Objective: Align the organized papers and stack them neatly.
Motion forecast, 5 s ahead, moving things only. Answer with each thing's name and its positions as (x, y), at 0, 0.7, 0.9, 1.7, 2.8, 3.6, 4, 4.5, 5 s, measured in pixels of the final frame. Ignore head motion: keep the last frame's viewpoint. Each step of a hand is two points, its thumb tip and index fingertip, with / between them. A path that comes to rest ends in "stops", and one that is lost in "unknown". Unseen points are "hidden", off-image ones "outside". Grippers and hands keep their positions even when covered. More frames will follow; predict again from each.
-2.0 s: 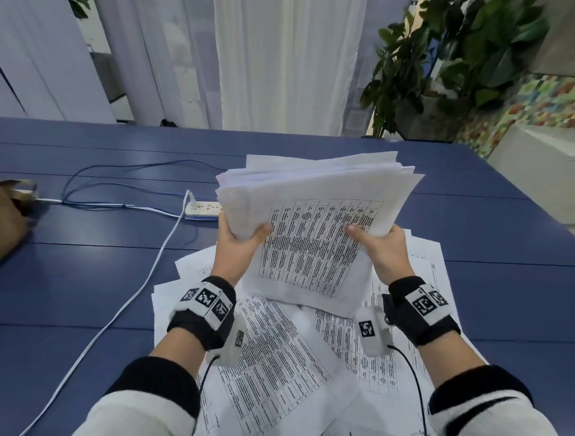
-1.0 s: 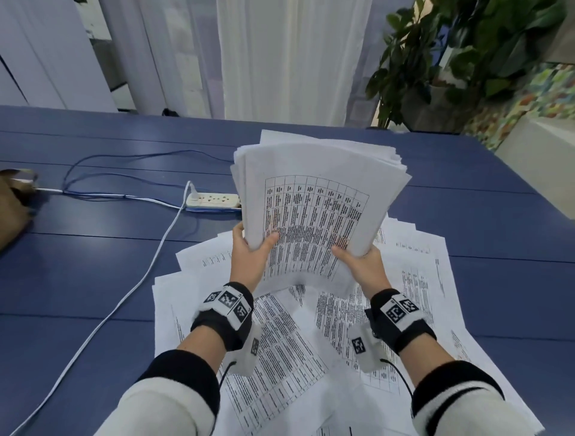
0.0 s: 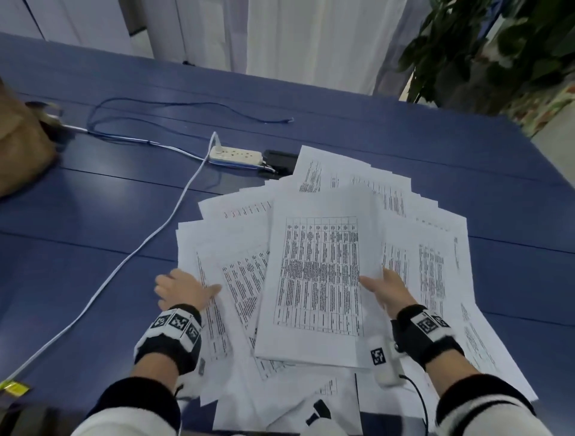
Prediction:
thick stack of printed papers: (320, 274) (327, 273) (327, 273) (360, 261) (287, 274) (279, 274) (285, 274) (295, 279) (297, 280)
small bunch of printed sheets: (244, 297) (250, 279) (252, 272) (236, 285) hidden hidden hidden hidden hidden
small bunch of printed sheets: (429, 277) (429, 277) (429, 277) (429, 277) (429, 277) (435, 267) (425, 267) (429, 273) (429, 273)
left hand: (219, 285)/(178, 277) (239, 267)/(220, 265) (239, 257)/(228, 258) (220, 245)/(216, 239) (265, 255)/(241, 255) (259, 257)/(231, 260) (262, 261)/(254, 259) (274, 260)/(250, 259) (286, 262)/(256, 261)
right hand: (360, 278)/(363, 270) (365, 282)/(369, 278) (366, 282)/(370, 277) (392, 277)/(396, 273) (331, 262)/(335, 255) (387, 270)/(406, 263) (370, 268)/(379, 272) (369, 275)/(379, 266) (362, 271)/(358, 264)

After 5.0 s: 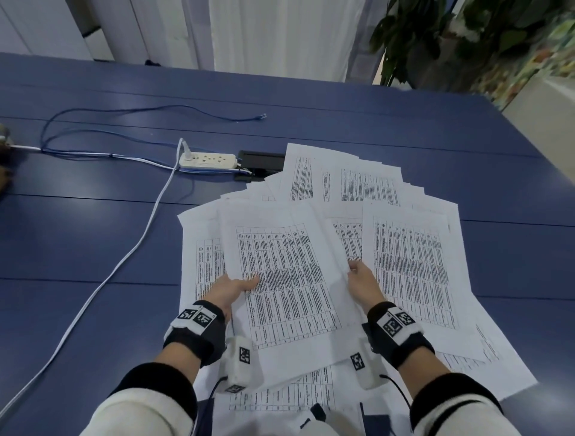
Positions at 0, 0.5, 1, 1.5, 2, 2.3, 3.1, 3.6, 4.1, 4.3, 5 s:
thick stack of printed papers: (285, 288) (271, 284) (272, 226) (291, 93) (315, 111) (318, 101) (308, 171) (310, 174) (317, 165) (305, 191) (318, 282)
left hand: (271, 272)/(240, 272) (248, 269)/(218, 262) (234, 233)/(219, 221) (247, 126)/(231, 101) (240, 101)/(225, 71) (248, 95)/(221, 64) (274, 154)/(243, 127) (240, 90)/(236, 98) (275, 181)/(256, 151) (267, 197)/(257, 183) (283, 279)/(277, 269)
right hand: (351, 270)/(346, 262) (312, 280)/(317, 271) (335, 243)/(334, 226) (362, 155)/(361, 138) (365, 152)/(367, 152) (371, 144)/(377, 134) (347, 165)/(360, 150) (345, 162)/(362, 146) (365, 143)/(374, 130) (345, 178)/(355, 164) (365, 277)/(364, 267)

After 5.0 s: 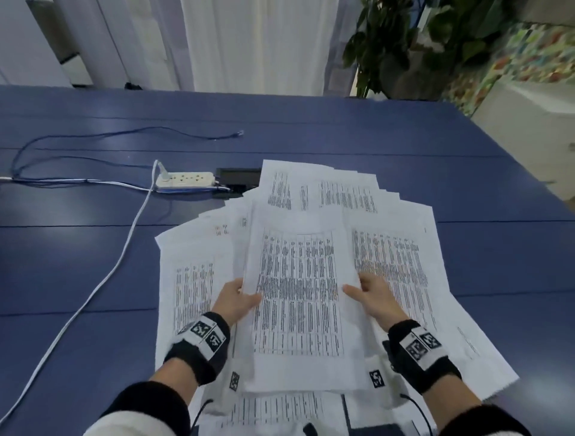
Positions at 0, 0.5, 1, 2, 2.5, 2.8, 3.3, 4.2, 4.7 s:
thick stack of printed papers: (298, 295) (281, 285) (276, 276) (290, 289) (270, 278) (219, 261) (222, 273) (280, 301) (276, 281)
small bunch of printed sheets: (395, 274) (372, 273) (355, 257) (347, 256) (343, 255) (342, 275) (349, 250) hidden hidden
left hand: (263, 295)/(257, 284) (246, 292)/(235, 290) (241, 292)/(245, 292) (253, 300)/(259, 298) (231, 287)/(237, 286) (182, 278)/(177, 276) (187, 280)/(181, 278) (237, 271)/(238, 288) (243, 283)/(231, 266)
right hand: (343, 286)/(343, 276) (382, 277)/(426, 275) (352, 278)/(382, 264) (344, 275)/(339, 277) (351, 285)/(350, 278) (380, 263)/(379, 256) (380, 250)/(378, 250) (323, 281)/(327, 267) (312, 268)/(331, 260)

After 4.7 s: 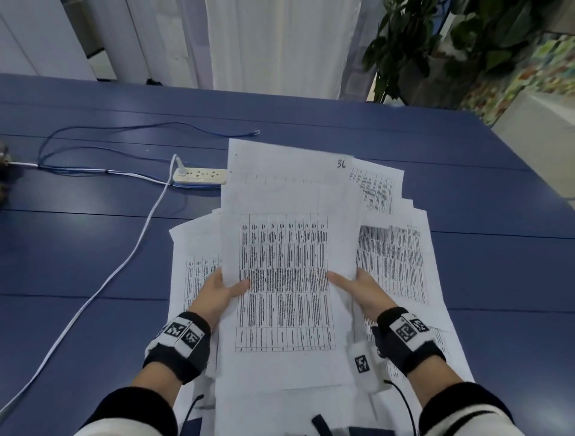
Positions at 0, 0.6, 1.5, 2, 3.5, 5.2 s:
thick stack of printed papers: (286, 280) (298, 181) (296, 209) (298, 202) (247, 217) (269, 270)
left hand: (253, 280)/(242, 262) (252, 202)/(238, 180) (233, 141)/(202, 102) (266, 229)/(251, 211) (218, 236)/(218, 235) (230, 288)/(233, 288)
right hand: (323, 270)/(341, 264) (332, 202)/(347, 185) (325, 208)/(341, 190) (323, 217)/(331, 207) (376, 217)/(391, 225) (315, 278)/(316, 276)

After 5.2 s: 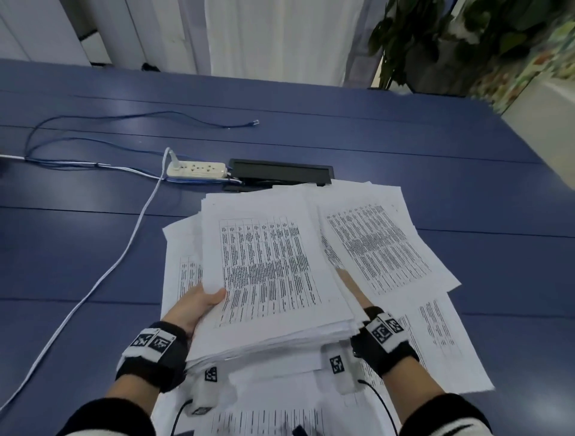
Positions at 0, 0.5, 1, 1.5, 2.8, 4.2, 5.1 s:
thick stack of printed papers: (268, 271) (266, 305) (256, 269) (250, 256) (255, 251) (279, 283) (274, 298)
left hand: (226, 291)/(230, 290) (225, 314)/(209, 288) (215, 290)/(216, 279) (228, 284)/(226, 281) (229, 275)/(225, 275) (240, 292)/(239, 289) (239, 297)/(241, 286)
right hand: (315, 282)/(317, 280) (314, 307)/(312, 290) (326, 259)/(319, 251) (360, 245)/(399, 215) (353, 247)/(354, 244) (348, 275)/(343, 270) (317, 280)/(325, 250)

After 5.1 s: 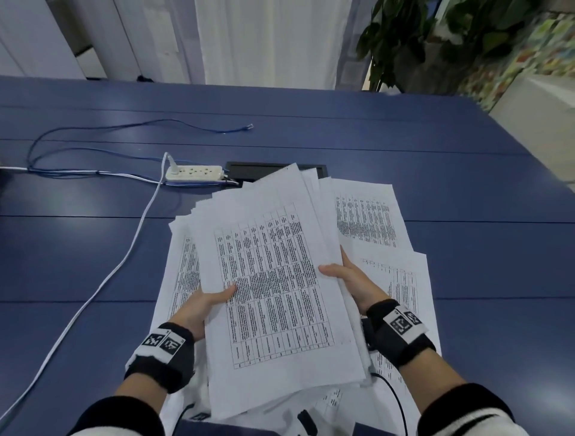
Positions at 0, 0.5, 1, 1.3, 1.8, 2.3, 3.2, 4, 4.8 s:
thick stack of printed papers: (273, 289) (262, 298) (223, 295) (233, 295) (240, 296) (243, 312) (265, 319) (250, 326) (275, 302)
left hand: (240, 290)/(241, 281) (228, 296)/(224, 285) (190, 304)/(189, 296) (204, 301)/(200, 294) (210, 303)/(206, 292) (206, 309)/(203, 301) (236, 304)/(210, 299) (218, 321)/(222, 318) (243, 286)/(237, 268)
right hand: (313, 270)/(321, 242) (311, 271)/(308, 257) (318, 256)/(338, 245) (349, 272)/(355, 279) (361, 319)/(370, 317) (336, 307)/(337, 302) (330, 304)/(337, 300) (305, 296)/(302, 298) (308, 272)/(326, 257)

